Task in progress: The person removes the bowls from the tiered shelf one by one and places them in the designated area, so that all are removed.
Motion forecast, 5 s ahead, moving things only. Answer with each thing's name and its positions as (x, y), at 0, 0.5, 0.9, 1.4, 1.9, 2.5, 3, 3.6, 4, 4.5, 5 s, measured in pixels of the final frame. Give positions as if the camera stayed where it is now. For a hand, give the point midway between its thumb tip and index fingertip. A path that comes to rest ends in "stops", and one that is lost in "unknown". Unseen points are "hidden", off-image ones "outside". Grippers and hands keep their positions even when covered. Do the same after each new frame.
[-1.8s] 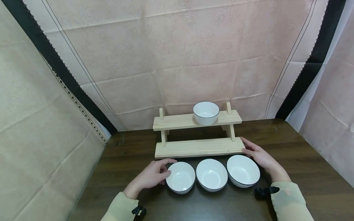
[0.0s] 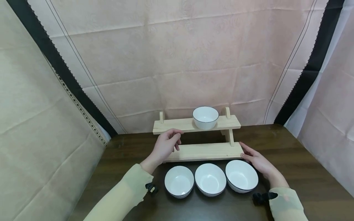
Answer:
white bowl with dark rim: (206, 117) (206, 117) (206, 117) (206, 117) (206, 117) (205, 117) (204, 117) (203, 117) (202, 117) (202, 117) (198, 121)
left hand: (180, 133) (184, 118) (191, 114) (195, 114) (195, 114) (194, 115) (193, 116) (192, 117) (191, 117) (191, 117) (187, 121)

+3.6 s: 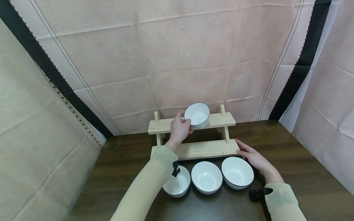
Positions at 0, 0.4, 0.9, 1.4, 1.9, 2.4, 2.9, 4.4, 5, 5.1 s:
white bowl with dark rim: (197, 115) (197, 115) (197, 116) (193, 120) (191, 134) (184, 145) (172, 153) (138, 183) (142, 184) (143, 183)
left hand: (187, 116) (186, 116) (186, 115) (181, 120) (179, 131) (173, 141) (159, 150) (129, 177) (133, 176) (134, 176)

